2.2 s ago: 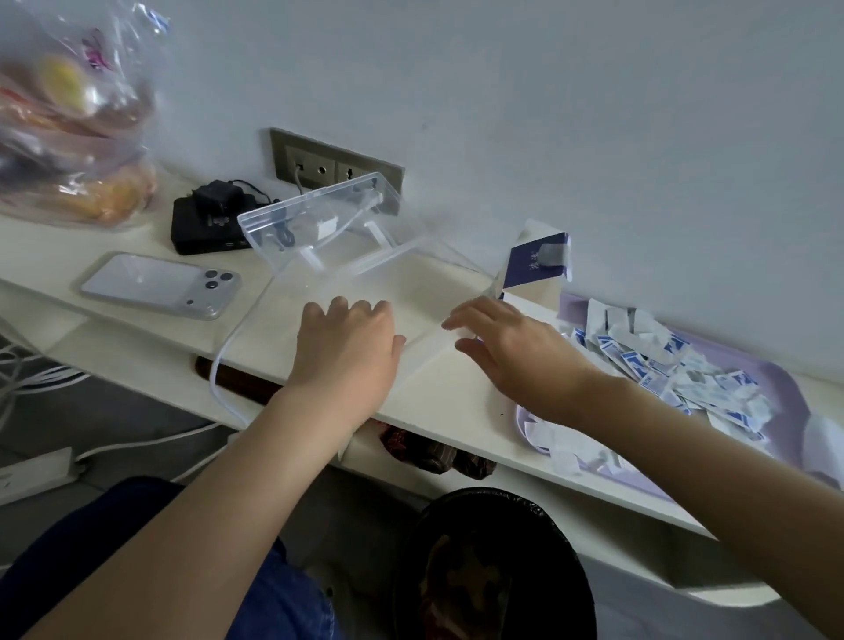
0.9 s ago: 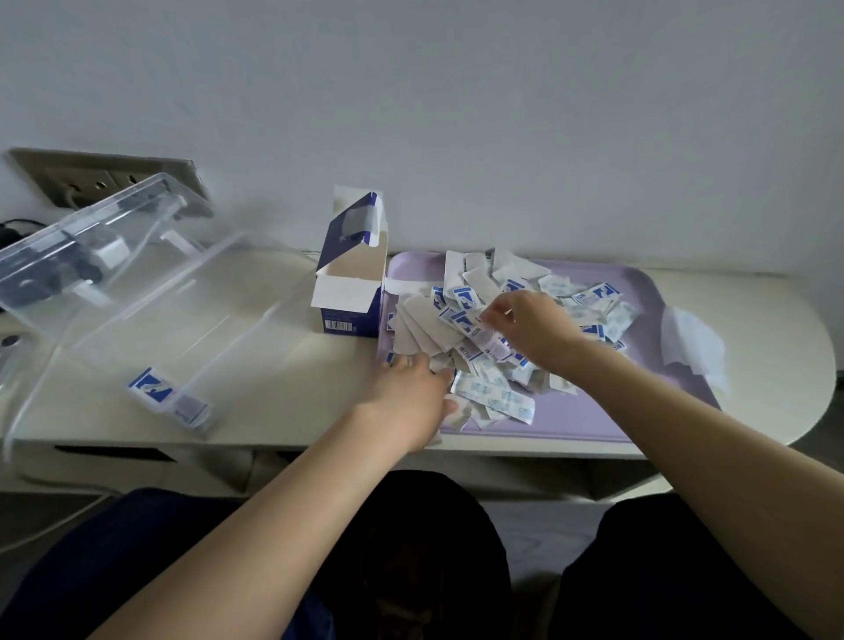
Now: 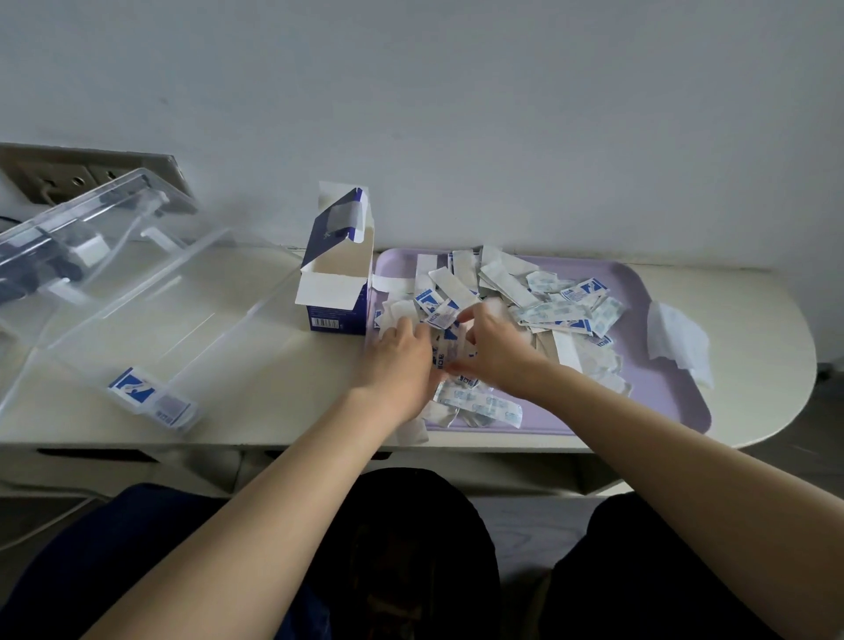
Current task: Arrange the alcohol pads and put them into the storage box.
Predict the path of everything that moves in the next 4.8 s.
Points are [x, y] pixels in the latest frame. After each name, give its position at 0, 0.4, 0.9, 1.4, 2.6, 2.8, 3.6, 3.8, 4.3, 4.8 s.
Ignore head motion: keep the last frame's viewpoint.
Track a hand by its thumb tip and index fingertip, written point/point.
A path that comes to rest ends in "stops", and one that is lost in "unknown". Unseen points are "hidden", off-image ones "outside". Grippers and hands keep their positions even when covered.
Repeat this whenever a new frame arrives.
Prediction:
stack of blue-and-white alcohol pads: [446, 323] [444, 309] [447, 342] [447, 344] [444, 342] [443, 346] [408, 340] [374, 336] [211, 323] [182, 307]
left hand: [446, 363]/[422, 328] [427, 328]/[419, 306] [416, 331]/[424, 322] [411, 350]/[413, 327] [411, 360]/[429, 343] [403, 357]/[422, 340] [371, 352]/[392, 327] [335, 330]/[370, 303] [194, 308]/[199, 312] [136, 364]/[111, 343]
right hand: [440, 365]/[459, 317] [465, 318]/[461, 303] [457, 340]/[458, 329] [468, 348]/[461, 301] [467, 346]/[441, 334] [452, 354]/[442, 347] [414, 339]/[408, 337] [376, 342]/[379, 335] [215, 320]/[227, 319] [204, 292]/[212, 302]

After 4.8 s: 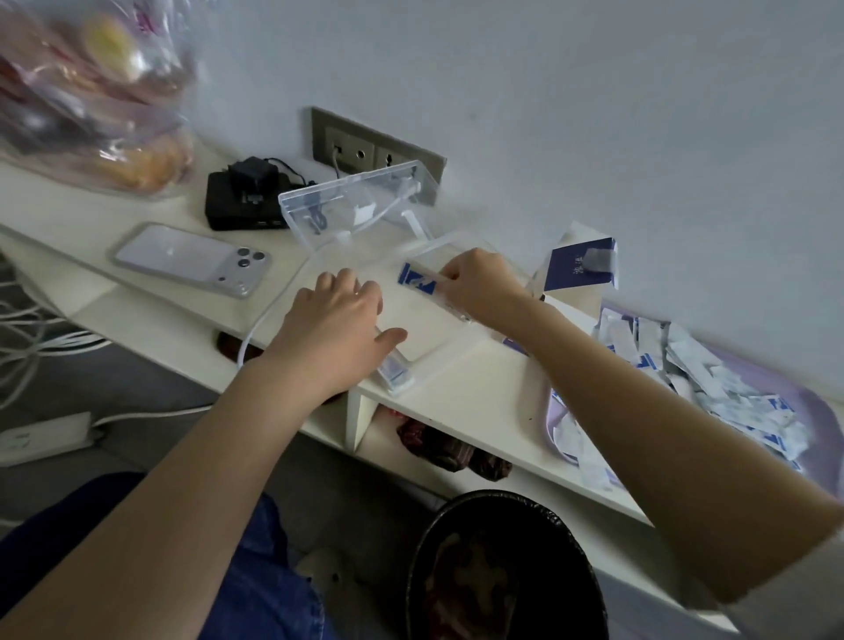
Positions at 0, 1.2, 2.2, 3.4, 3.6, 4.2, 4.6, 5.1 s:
stack of blue-and-white alcohol pads: [427, 285] [384, 358] [387, 361] [388, 353] stops
stack of blue-and-white alcohol pads: hidden hidden hidden hidden hidden [620, 374] [619, 361] [653, 381]
left hand: [409, 323]/[383, 297] [397, 329]/[365, 291] [397, 329]/[366, 292] [479, 389]/[502, 371] [572, 412]/[567, 383] [620, 427]/[602, 397] [578, 406]/[608, 386] [611, 374]/[629, 377]
right hand: [453, 280]/[447, 289] [395, 331]/[387, 342] [390, 347]/[388, 339] [602, 398]/[596, 361] [620, 435]/[638, 373] [617, 401]/[644, 357] [627, 383]/[639, 402] [702, 402]/[690, 398]

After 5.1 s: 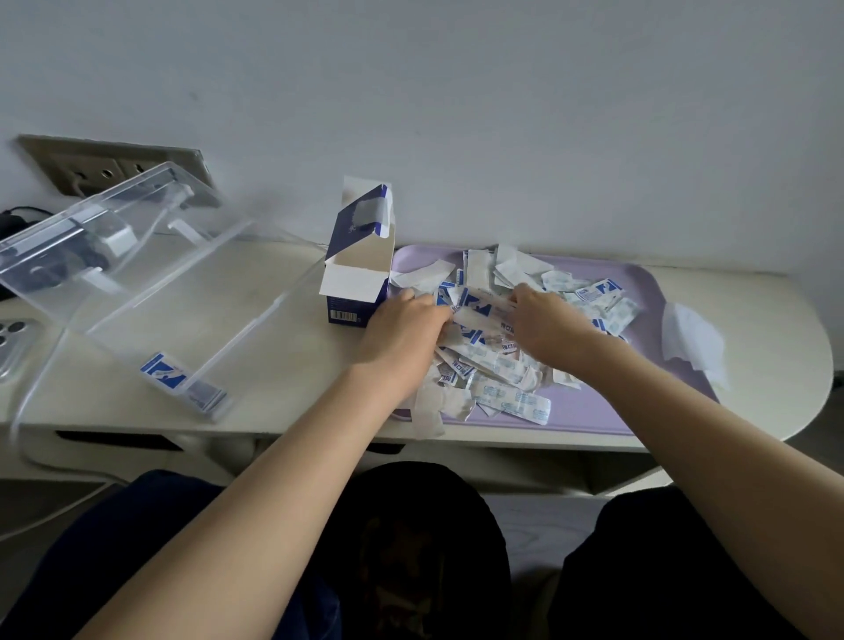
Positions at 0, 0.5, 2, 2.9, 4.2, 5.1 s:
stack of blue-and-white alcohol pads: [472, 311] [482, 336] [476, 361] [461, 358] [452, 355] [213, 280]
left hand: [426, 320]/[448, 317] [484, 330]/[460, 338] [456, 371]/[470, 341] [445, 366]/[438, 337] [418, 353]/[433, 346] [160, 346]/[137, 317]
right hand: [523, 315]/[516, 314] [481, 368]/[495, 338] [463, 393]/[469, 370] [469, 361]/[459, 344] [463, 364]/[458, 351] [220, 275]/[234, 282]

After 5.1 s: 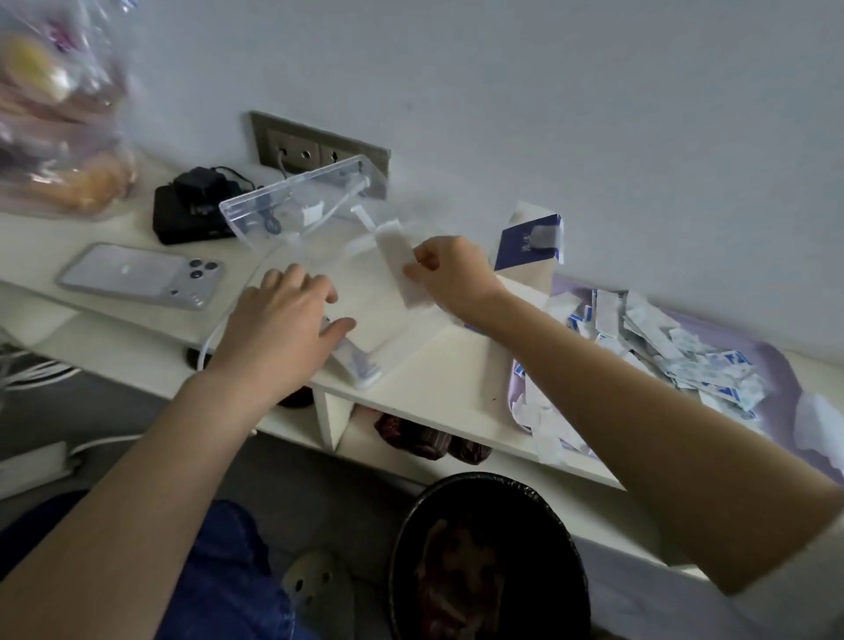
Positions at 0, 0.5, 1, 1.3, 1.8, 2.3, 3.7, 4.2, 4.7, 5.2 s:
stack of blue-and-white alcohol pads: [401, 265] [345, 343] [347, 353] [348, 353] [348, 355] [349, 355] [356, 348] stops
stack of blue-and-white alcohol pads: hidden hidden hidden hidden hidden hidden [578, 374] [573, 367] [593, 346] [613, 356]
left hand: [355, 312]/[336, 282] [354, 321]/[328, 288] [350, 319]/[328, 288] [351, 320]/[329, 286] [349, 321]/[329, 290] [350, 321]/[326, 293] [567, 441]/[577, 404] [562, 388]/[565, 390] [582, 327]/[580, 324] [602, 341]/[597, 339]
right hand: [408, 262]/[410, 271] [350, 331]/[354, 326] [346, 320]/[354, 330] [358, 322]/[357, 337] [374, 343]/[367, 325] [359, 315]/[341, 319] [587, 431]/[599, 378] [586, 397]/[587, 398] [615, 351]/[604, 363] [610, 367]/[603, 374]

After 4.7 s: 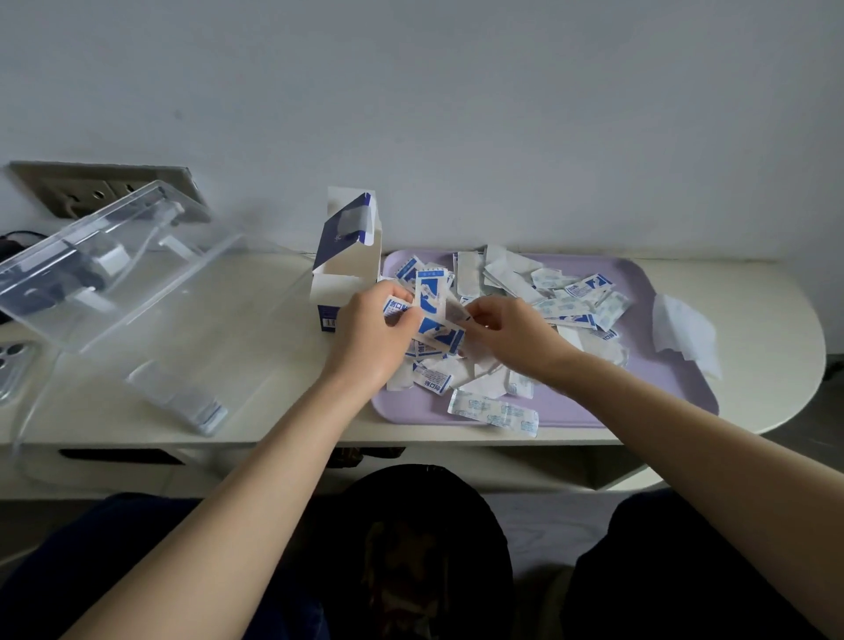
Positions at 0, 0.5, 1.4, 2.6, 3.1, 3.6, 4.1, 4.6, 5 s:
stack of blue-and-white alcohol pads: [431, 317] [451, 322] [455, 357] [453, 351] [432, 354] [324, 333] [152, 283] [205, 358] [215, 376]
left hand: [411, 302]/[411, 299] [436, 311]/[430, 310] [407, 361]/[422, 335] [424, 360]/[436, 333] [388, 362]/[418, 340] [284, 331]/[309, 310] [143, 347]/[110, 296] [144, 378]/[125, 349] [145, 374]/[127, 349]
right hand: [454, 315]/[453, 329] [451, 334]/[450, 342] [467, 358]/[458, 345] [484, 362]/[460, 345] [475, 373]/[423, 351] [346, 324]/[348, 327] [176, 264]/[191, 288] [223, 341]/[222, 338] [209, 356]/[223, 356]

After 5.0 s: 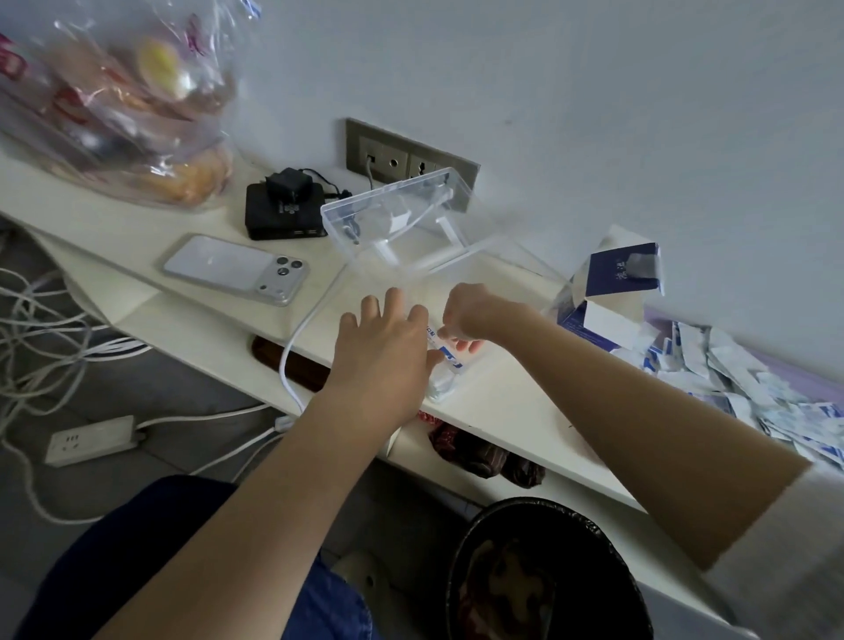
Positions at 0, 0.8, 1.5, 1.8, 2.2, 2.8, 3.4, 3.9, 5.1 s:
stack of blue-and-white alcohol pads: hidden hidden hidden [776, 421] [796, 404] [730, 366] [737, 391] [725, 370] [684, 428]
left hand: [441, 334]/[422, 305] [473, 355]/[473, 337] [687, 440]/[677, 406] [701, 470]/[697, 436] [718, 453]/[699, 431] [717, 355]/[731, 386] [720, 382]/[732, 396] [742, 383]/[760, 400] [659, 426]/[668, 413]
right hand: [442, 331]/[449, 335] [571, 365]/[561, 343] [730, 441]/[769, 380] [753, 433]/[770, 409] [816, 398]/[826, 422] [745, 409]/[719, 374] [787, 390]/[765, 355] [730, 405]/[737, 344] [718, 459]/[680, 418]

